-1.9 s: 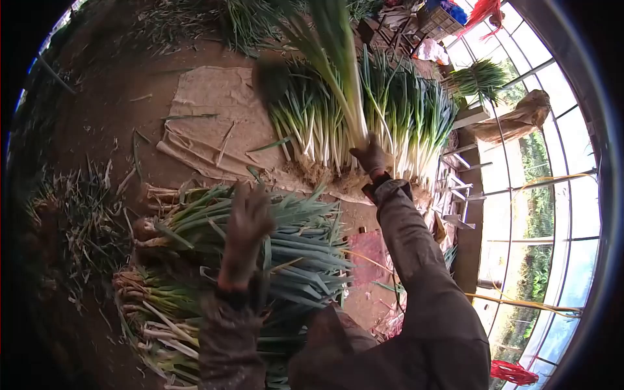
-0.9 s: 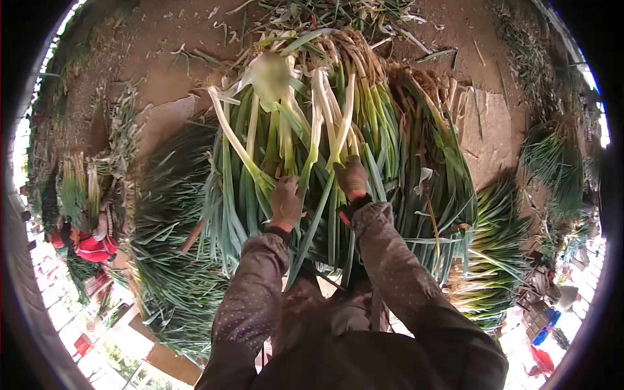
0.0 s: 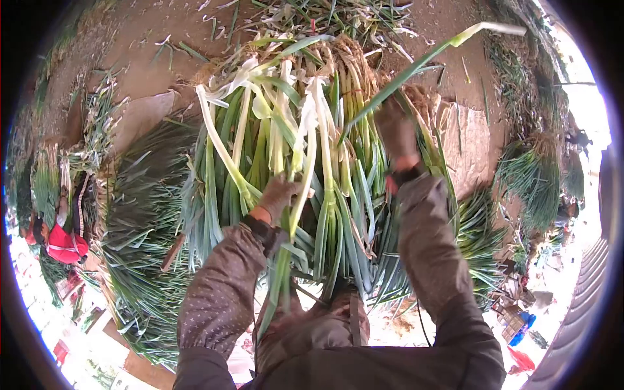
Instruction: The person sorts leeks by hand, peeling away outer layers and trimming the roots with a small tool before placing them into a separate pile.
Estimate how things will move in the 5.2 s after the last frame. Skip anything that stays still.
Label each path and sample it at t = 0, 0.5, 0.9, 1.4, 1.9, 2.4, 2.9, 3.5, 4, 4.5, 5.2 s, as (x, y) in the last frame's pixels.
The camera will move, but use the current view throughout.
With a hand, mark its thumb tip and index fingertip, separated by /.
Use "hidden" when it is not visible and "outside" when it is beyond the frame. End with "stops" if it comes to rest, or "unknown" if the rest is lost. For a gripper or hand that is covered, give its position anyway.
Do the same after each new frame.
pair of leeks: (312, 180) (340, 176) (364, 187) (426, 198) (442, 252) (458, 272) (414, 268) (470, 258) (448, 260) (464, 263) (418, 269)
handful of outer leek leaves: hidden hidden hidden hidden hidden (402, 206) (368, 171) (329, 182) (328, 179) (392, 121) hidden
left hand: (306, 184)/(306, 180) (310, 202)/(305, 190) (351, 219)/(345, 207) (395, 127)/(344, 57) (370, 66)/(373, 64) (417, 236)/(409, 178) (376, 187)/(366, 168) (312, 168)/(296, 163) (349, 196)/(321, 181) (359, 155)/(354, 125) (381, 203)/(384, 203)
right hand: (367, 120)/(377, 115) (360, 173)/(367, 168) (360, 192)/(355, 190) (414, 218)/(415, 219) (431, 276)/(426, 273) (441, 285)/(434, 278) (409, 289)/(412, 281) (459, 265)/(454, 264) (434, 277)/(431, 279) (447, 277)/(444, 277) (407, 289)/(410, 282)

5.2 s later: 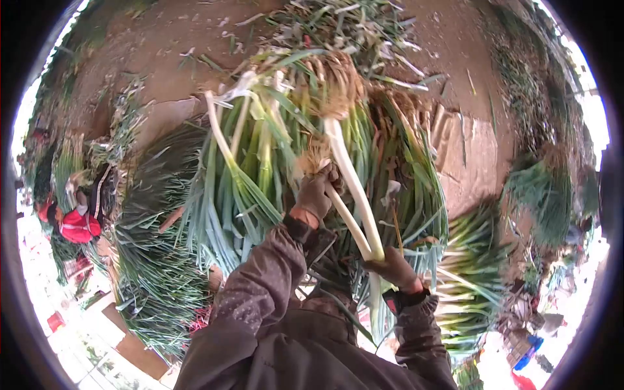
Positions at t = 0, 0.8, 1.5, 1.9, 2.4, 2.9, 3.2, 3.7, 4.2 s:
pair of leeks: (369, 242) (311, 178) (302, 200) (323, 213) (509, 224) (479, 293) hidden hidden hidden
bunch of three leeks: hidden hidden hidden hidden hidden hidden (247, 155) (232, 168) (231, 160)
left hand: (336, 179)/(340, 179) (283, 227)/(275, 177) (307, 241)/(310, 244) (324, 201)/(325, 197) (545, 236)/(538, 199) (330, 212)/(322, 197) (259, 215)/(257, 211) (238, 172)/(227, 166) (234, 165)/(225, 165)
right hand: (361, 265)/(370, 263) (343, 155)/(343, 151) (294, 240)/(296, 233) (328, 274)/(336, 249) (473, 283)/(486, 275) (450, 301)/(459, 305) (375, 213)/(377, 212) (265, 165)/(275, 159) (283, 151)/(287, 151)

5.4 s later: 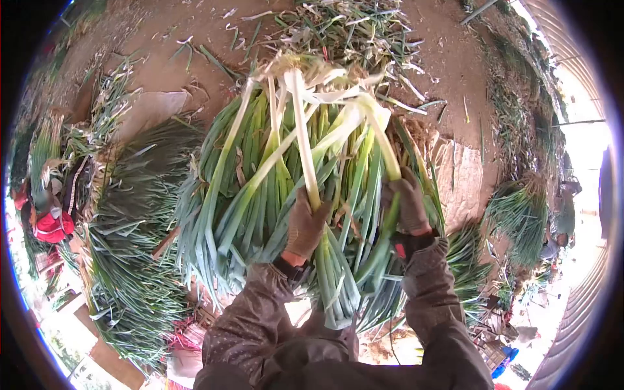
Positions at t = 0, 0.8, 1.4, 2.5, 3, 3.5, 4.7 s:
bunch of three leeks: (317, 200) (360, 217) (362, 201) (417, 221) (391, 275) (431, 323) (442, 341)
handful of outer leek leaves: hidden hidden hidden hidden hidden (379, 193) (380, 247)
left hand: (330, 199)/(316, 194) (309, 211)/(304, 195) (328, 217)/(314, 211) (386, 217)/(378, 198) (370, 157)/(367, 149) (366, 159)/(364, 155) (371, 222)/(374, 211)
right hand: (392, 183)/(386, 176) (353, 240)/(356, 231) (359, 204)/(360, 200) (407, 242)/(405, 228) (382, 309)/(389, 289) (416, 356)/(417, 339) (424, 375)/(424, 353)

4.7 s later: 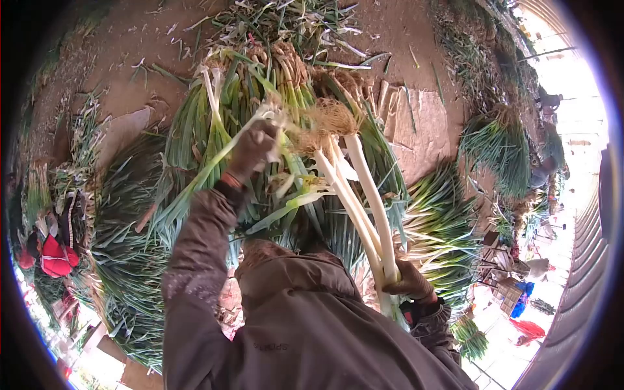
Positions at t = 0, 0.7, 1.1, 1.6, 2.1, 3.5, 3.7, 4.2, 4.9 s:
bunch of three leeks: (375, 239) (373, 238) (352, 238) (394, 235) (405, 244) (335, 199) (312, 175) (291, 157) (313, 140)
handful of outer leek leaves: (288, 161) (305, 189) (273, 159) (313, 79) (330, 49) hidden hidden hidden hidden
left hand: (271, 141)/(272, 133) (298, 185)/(312, 164) (287, 121)/(277, 108) (326, 102)/(323, 101) (350, 68)/(350, 47) (269, 215)/(260, 156) (276, 216)/(272, 183) (293, 207)/(294, 202) (300, 221)/(295, 192)
right hand: (381, 290)/(378, 267) (377, 281)/(373, 261) (365, 289)/(363, 266) (390, 269)/(388, 257) (396, 275)/(395, 264) (368, 197)/(364, 186) (333, 167)/(332, 159) (283, 188)/(276, 189) (304, 161)/(300, 165)

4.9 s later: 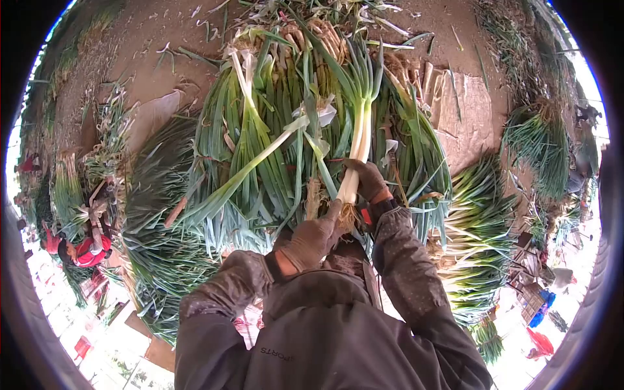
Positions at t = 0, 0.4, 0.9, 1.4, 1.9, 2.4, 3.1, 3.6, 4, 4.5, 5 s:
bunch of three leeks: (360, 136) (356, 119) (392, 119) (384, 167) (471, 212) (493, 285) hidden hidden hidden hidden hidden
bunch of leeks with roots: hidden hidden hidden hidden hidden hidden (263, 148) (284, 133) (321, 114) (233, 125) (289, 117)
left hand: (342, 233)/(338, 200) (334, 218)/(338, 193) (280, 229)/(283, 228) (371, 176)/(362, 165) (474, 205)/(490, 193) (438, 204)/(438, 187) (271, 160)/(265, 148) (299, 132)/(288, 132) (261, 106)/(246, 102) (239, 116)/(240, 118) (296, 145)/(295, 135)
right hand: (349, 160)/(344, 163) (346, 139)/(342, 145) (386, 131)/(382, 137) (372, 217)/(382, 205) (447, 266)/(471, 259) (473, 299)/(477, 309) (351, 191)/(355, 182) (286, 163)/(284, 160) (301, 116)/(303, 121) (293, 110)/(300, 116) (284, 138)/(303, 121)

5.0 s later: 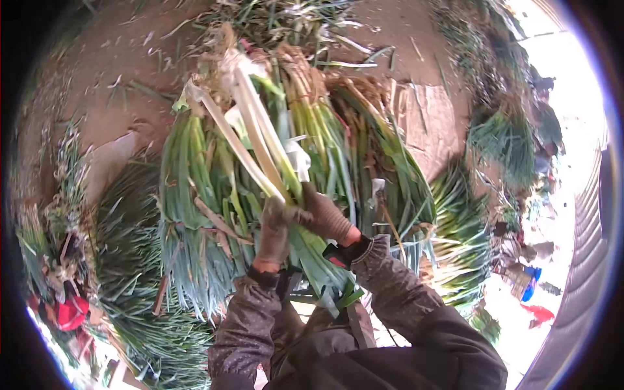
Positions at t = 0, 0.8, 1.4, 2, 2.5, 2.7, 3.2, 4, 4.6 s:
bunch of leeks with roots: (278, 180) (466, 176) (425, 297) (416, 305) (407, 308) (428, 297) (411, 309) (430, 305) (418, 305)
handful of outer leek leaves: hidden hidden hidden hidden (298, 212) (290, 198) (340, 232) (397, 303) (263, 147)
left hand: (290, 212)/(285, 198) (404, 266)/(372, 223) (385, 243)/(348, 205) (383, 268)/(358, 243) (270, 220)/(268, 213) (241, 209)/(233, 211) (359, 261)/(358, 252) (427, 295)/(427, 264) (206, 125)/(195, 118)
right hand: (283, 215)/(296, 184) (469, 227)/(476, 198) (422, 338)/(422, 315) (420, 339)/(425, 320) (423, 349)/(428, 329) (434, 338)/(443, 319) (427, 334)/(435, 320) (432, 352)/(427, 333) (426, 355)/(423, 337)

